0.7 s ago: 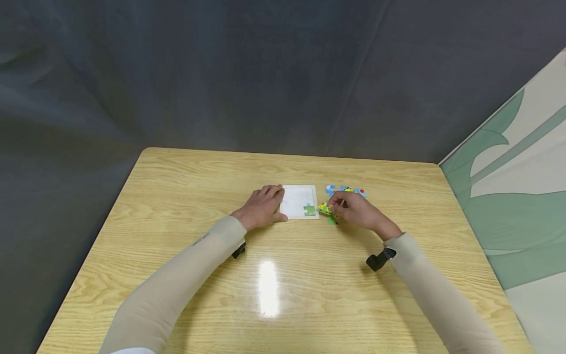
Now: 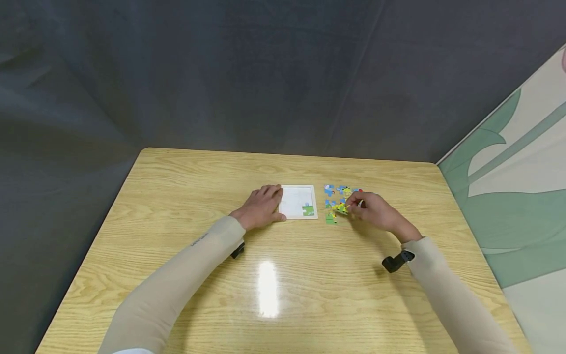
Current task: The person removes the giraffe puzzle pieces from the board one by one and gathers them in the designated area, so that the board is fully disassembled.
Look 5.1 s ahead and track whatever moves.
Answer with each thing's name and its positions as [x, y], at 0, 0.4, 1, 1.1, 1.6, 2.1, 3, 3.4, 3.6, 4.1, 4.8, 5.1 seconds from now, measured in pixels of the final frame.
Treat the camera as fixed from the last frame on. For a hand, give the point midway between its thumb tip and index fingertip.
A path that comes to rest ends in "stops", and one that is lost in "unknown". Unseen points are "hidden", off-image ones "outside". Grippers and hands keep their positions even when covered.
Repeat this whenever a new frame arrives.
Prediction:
yellow and green puzzle piece: [341, 208] [347, 215] stops
right hand: [354, 209] [359, 214] [358, 217] [358, 217] [358, 217] [359, 216] [342, 208] [325, 208] [321, 209] [314, 210] stops

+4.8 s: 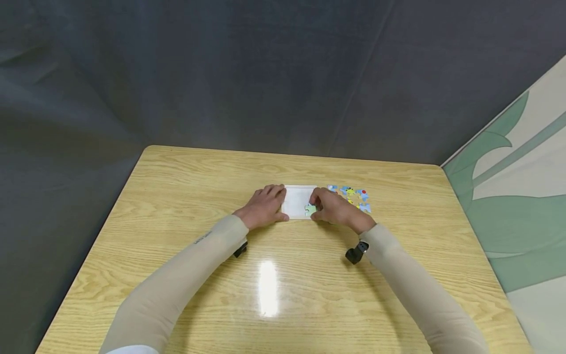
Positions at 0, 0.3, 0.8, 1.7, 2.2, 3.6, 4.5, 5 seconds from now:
green corner puzzle piece: [310, 208] [311, 208] [311, 208] [327, 210] [342, 208] [372, 220] [368, 221] [368, 221]
right hand: [317, 211] [316, 210] [317, 206] [335, 207] [351, 204] [379, 218] stops

